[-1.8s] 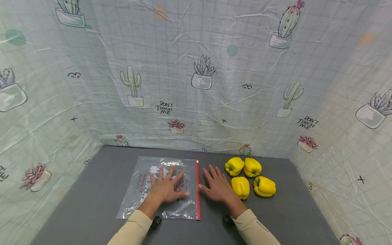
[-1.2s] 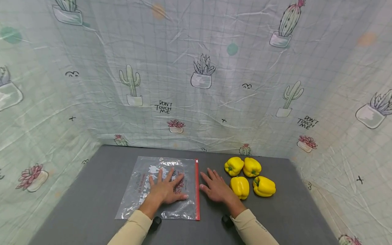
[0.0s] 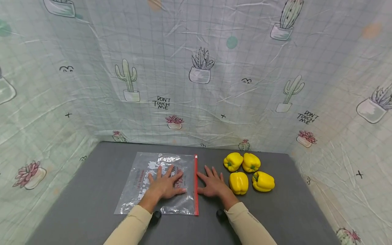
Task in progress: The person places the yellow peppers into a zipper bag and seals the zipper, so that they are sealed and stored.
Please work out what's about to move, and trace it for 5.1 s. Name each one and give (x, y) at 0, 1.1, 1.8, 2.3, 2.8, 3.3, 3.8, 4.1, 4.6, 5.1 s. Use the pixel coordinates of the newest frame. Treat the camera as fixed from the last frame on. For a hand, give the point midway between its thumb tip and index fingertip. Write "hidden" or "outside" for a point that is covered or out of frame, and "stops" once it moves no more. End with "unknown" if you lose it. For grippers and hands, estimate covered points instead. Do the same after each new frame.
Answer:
left hand: (182, 181) (175, 179) (173, 182) (179, 186) (174, 184) (173, 183) (172, 183) (172, 182) stops
right hand: (195, 181) (194, 181) (195, 181) (194, 181) (194, 181) (194, 181) (194, 181) (193, 181) (194, 181) (203, 174)

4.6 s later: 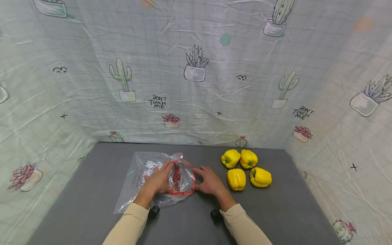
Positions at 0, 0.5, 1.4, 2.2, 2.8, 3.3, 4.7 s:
yellow bell pepper: (236, 180) (236, 180) (236, 180) (235, 178) (236, 177) (233, 177) (226, 173)
right hand: (191, 179) (200, 171) (226, 167) (233, 174) (235, 174) (233, 174) (226, 170)

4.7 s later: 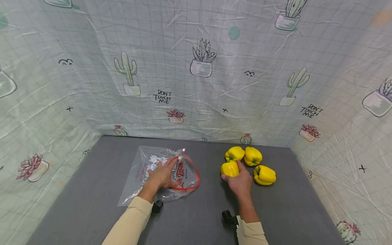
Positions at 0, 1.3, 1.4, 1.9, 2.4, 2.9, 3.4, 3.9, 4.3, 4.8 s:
yellow bell pepper: (230, 171) (223, 169) (222, 169) (219, 169) (215, 169) (212, 169) (209, 170) (204, 171) (201, 171) (196, 171)
right hand: (230, 168) (223, 166) (222, 167) (219, 166) (215, 166) (211, 166) (207, 168) (203, 168) (199, 169) (196, 169)

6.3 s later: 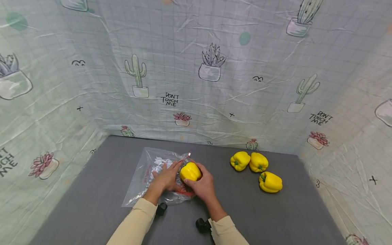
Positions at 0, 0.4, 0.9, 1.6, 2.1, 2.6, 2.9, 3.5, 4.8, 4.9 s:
yellow bell pepper: (190, 173) (189, 173) (187, 171) (186, 169) (185, 168) (182, 167) (181, 166) (179, 164) stops
left hand: (181, 176) (181, 176) (181, 174) (181, 172) (179, 171) (178, 169) (178, 168) stops
right hand: (188, 171) (188, 173) (186, 170) (187, 172) (188, 170) (187, 169) (186, 169) (184, 171) (209, 157) (211, 156)

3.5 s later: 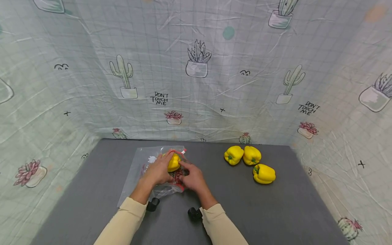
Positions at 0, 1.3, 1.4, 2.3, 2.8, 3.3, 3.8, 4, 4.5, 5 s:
right hand: (178, 170) (202, 154) (204, 153) (223, 147) (231, 149) stops

